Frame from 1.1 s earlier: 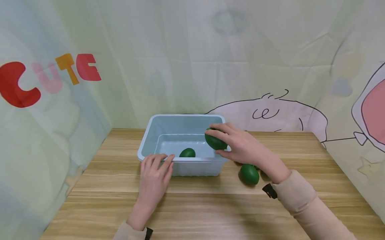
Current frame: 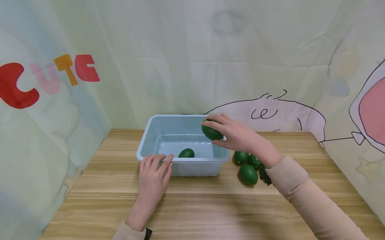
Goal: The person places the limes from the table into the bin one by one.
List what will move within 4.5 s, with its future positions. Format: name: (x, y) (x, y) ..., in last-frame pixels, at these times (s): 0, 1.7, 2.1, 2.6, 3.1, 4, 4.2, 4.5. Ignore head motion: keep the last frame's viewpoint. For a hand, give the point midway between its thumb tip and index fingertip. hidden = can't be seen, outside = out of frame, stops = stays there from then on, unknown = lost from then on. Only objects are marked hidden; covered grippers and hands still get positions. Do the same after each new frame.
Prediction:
green lime: (212, 130) (200, 134) (201, 134) (200, 138) (196, 154) stops
right hand: (200, 134) (189, 137) (189, 137) (189, 137) (190, 137) (194, 127) (196, 125) (197, 124)

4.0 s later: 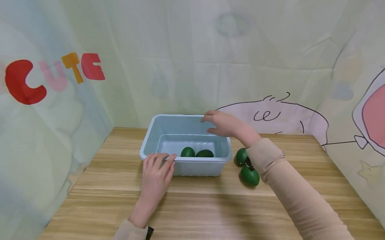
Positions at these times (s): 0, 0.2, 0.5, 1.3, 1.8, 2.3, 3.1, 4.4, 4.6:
right hand: (197, 127) (199, 125) (200, 124) (203, 124) (203, 127) (205, 130) (209, 137) (221, 145) (222, 146)

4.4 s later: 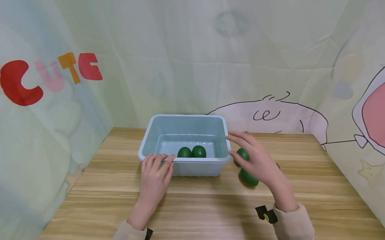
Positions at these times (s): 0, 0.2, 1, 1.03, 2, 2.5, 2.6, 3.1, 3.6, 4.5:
right hand: (220, 145) (222, 147) (228, 154) (229, 155) (234, 160) (237, 160) (237, 161) (235, 166) (234, 168) (234, 171)

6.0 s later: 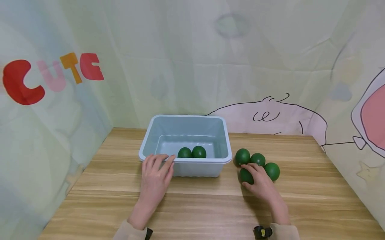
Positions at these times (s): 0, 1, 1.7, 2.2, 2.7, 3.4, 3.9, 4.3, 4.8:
green lime: (248, 176) (250, 173) (249, 169) (248, 167) (248, 163) (244, 158) (242, 155) (241, 153) (242, 149)
right hand: (234, 173) (236, 170) (235, 166) (234, 164) (233, 161) (231, 155) (228, 153) (227, 151) (229, 148)

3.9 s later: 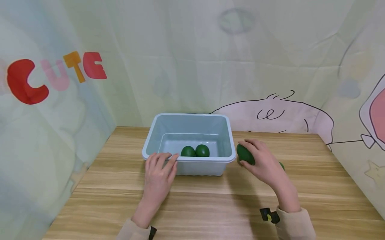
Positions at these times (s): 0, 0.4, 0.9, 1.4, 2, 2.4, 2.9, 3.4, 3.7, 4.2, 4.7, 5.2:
green lime: (246, 154) (244, 152) (245, 149) (244, 147) (240, 141) (234, 139) (226, 137) (223, 135) (220, 134) (212, 133) (207, 131) (206, 130)
right hand: (232, 151) (231, 150) (233, 147) (231, 144) (228, 140) (224, 138) (219, 135) (213, 134) (209, 133) (203, 131) (199, 131) (198, 131)

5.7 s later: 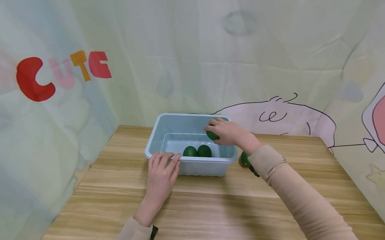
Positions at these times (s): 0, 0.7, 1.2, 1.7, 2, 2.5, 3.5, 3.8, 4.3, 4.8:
green lime: (214, 133) (218, 135) (220, 136) (213, 143) stops
right hand: (201, 136) (206, 139) (207, 139) (208, 138) (208, 136) (210, 132) (212, 132) (214, 134) (217, 136) (223, 139)

